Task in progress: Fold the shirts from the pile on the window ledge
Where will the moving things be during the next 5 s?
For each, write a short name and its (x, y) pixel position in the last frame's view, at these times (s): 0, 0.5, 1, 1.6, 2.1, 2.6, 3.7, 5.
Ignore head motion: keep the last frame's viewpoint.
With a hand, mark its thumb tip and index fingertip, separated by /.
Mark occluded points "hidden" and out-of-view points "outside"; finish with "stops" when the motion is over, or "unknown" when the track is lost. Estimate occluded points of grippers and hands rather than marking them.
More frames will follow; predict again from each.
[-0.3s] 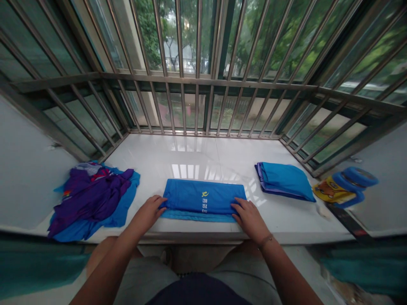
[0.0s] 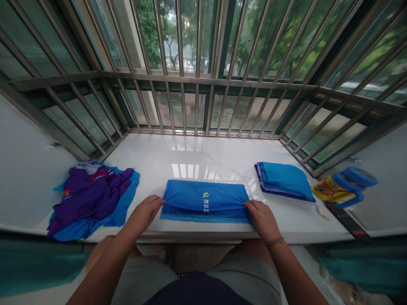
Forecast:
blue shirt with yellow logo: (205, 201) (207, 204) (209, 211) (212, 212) (219, 204) (219, 202) (226, 199) (207, 198)
left hand: (160, 206)/(167, 205) (167, 222)/(172, 215) (165, 231)/(173, 225) (164, 230)/(171, 228) (178, 214)/(180, 215) (177, 207)/(172, 213) (183, 202)/(184, 201) (183, 204)/(185, 204)
right hand: (249, 211)/(242, 206) (249, 213)/(249, 203) (254, 231)/(244, 220) (260, 227)/(254, 225) (262, 214)/(258, 212) (262, 213)/(265, 222) (268, 204)/(270, 207) (194, 196)/(188, 196)

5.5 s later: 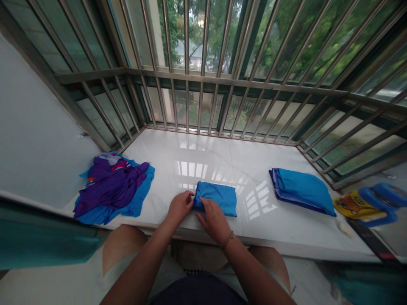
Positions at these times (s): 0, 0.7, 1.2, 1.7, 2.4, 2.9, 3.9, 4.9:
blue shirt with yellow logo: (217, 198) (215, 198) (213, 199) (228, 198) (278, 175) (311, 189) stops
purple jersey with pink striped sleeve: (112, 183) (112, 183) (112, 183) (112, 183) (112, 183) (112, 183) (109, 184) (215, 221)
left hand: (191, 201)/(193, 197) (188, 207)/(195, 205) (194, 201)/(189, 204) (203, 207)/(202, 200) (202, 208)/(203, 206) (202, 209)/(204, 209) (137, 188)/(134, 182) outside/(235, 293)
right hand: (199, 212)/(198, 199) (198, 213)/(197, 215) (229, 207)/(237, 206) (244, 198)/(242, 197) (291, 167)/(294, 167) unknown

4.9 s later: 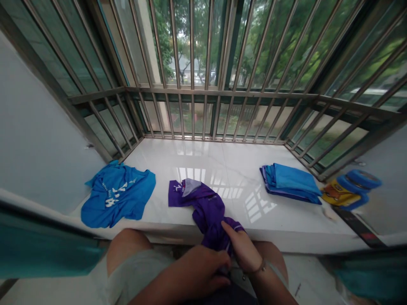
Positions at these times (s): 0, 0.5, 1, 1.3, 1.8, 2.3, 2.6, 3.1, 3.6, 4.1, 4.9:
purple jersey with pink striped sleeve: (209, 212) (220, 232) (231, 250) (220, 239) (211, 237) (206, 237) (199, 244) (206, 242) (204, 239) (203, 235) (204, 195)

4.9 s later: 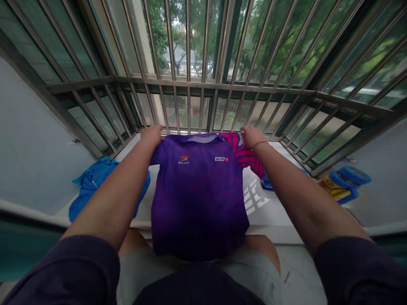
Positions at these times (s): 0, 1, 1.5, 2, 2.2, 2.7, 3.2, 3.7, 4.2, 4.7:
left hand: (167, 137)/(160, 134) (189, 201)/(187, 190) (159, 170)/(156, 170) (149, 168)/(149, 171) (150, 167)/(152, 171) (165, 199)/(164, 198) (163, 190)/(166, 185) (161, 189)/(164, 185) (167, 191)/(171, 183) (161, 189)/(170, 184)
right hand: (242, 129)/(245, 136) (212, 209)/(215, 195) (212, 209)/(215, 197) (213, 209)/(215, 197) (213, 209)/(215, 197) (213, 209)/(215, 196) (211, 209)/(210, 199) (180, 196)/(177, 196) (192, 187)/(189, 187) (187, 192)/(184, 187)

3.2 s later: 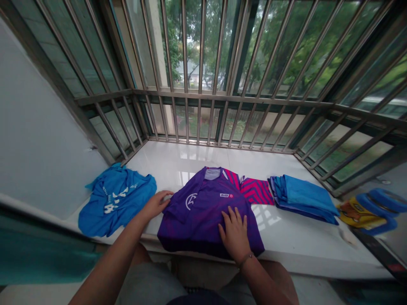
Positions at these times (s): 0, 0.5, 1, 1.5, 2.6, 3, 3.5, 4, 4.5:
left hand: (170, 200)/(173, 194) (168, 198)/(171, 194) (173, 201)/(179, 192) (168, 198)/(177, 193) (168, 198)/(175, 197) (174, 192)/(171, 199) (176, 194)/(171, 199) (177, 189)/(175, 193) (197, 182)/(194, 173)
right hand: (219, 224)/(218, 212) (187, 207)/(184, 207) (199, 198)/(196, 198) (194, 204)/(191, 197) (199, 163)/(201, 163) (192, 183)/(191, 183) (173, 216)/(175, 214) (184, 222)/(187, 205) (179, 232)/(184, 209)

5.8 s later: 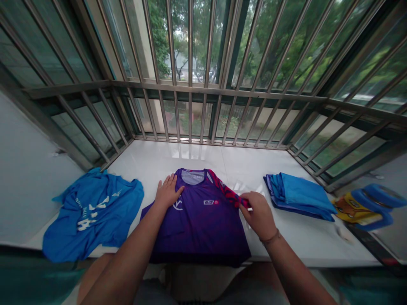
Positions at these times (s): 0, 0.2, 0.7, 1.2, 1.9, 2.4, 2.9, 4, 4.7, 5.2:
left hand: (182, 186)/(177, 176) (182, 186)/(177, 176) (182, 186)/(177, 176) (199, 182)/(200, 181) (209, 174)/(210, 170) (205, 176)/(205, 170) (181, 173)/(179, 173) (175, 204)/(175, 206) (189, 202)/(190, 191) (171, 190)/(172, 187)
right hand: (241, 202)/(238, 200) (229, 222)/(223, 219) (210, 239)/(206, 235) (232, 210)/(232, 211) (239, 207)/(237, 206) (238, 212)/(234, 205) (220, 178)/(219, 181) (223, 209)/(219, 208) (207, 203)/(209, 191) (227, 195)/(227, 193)

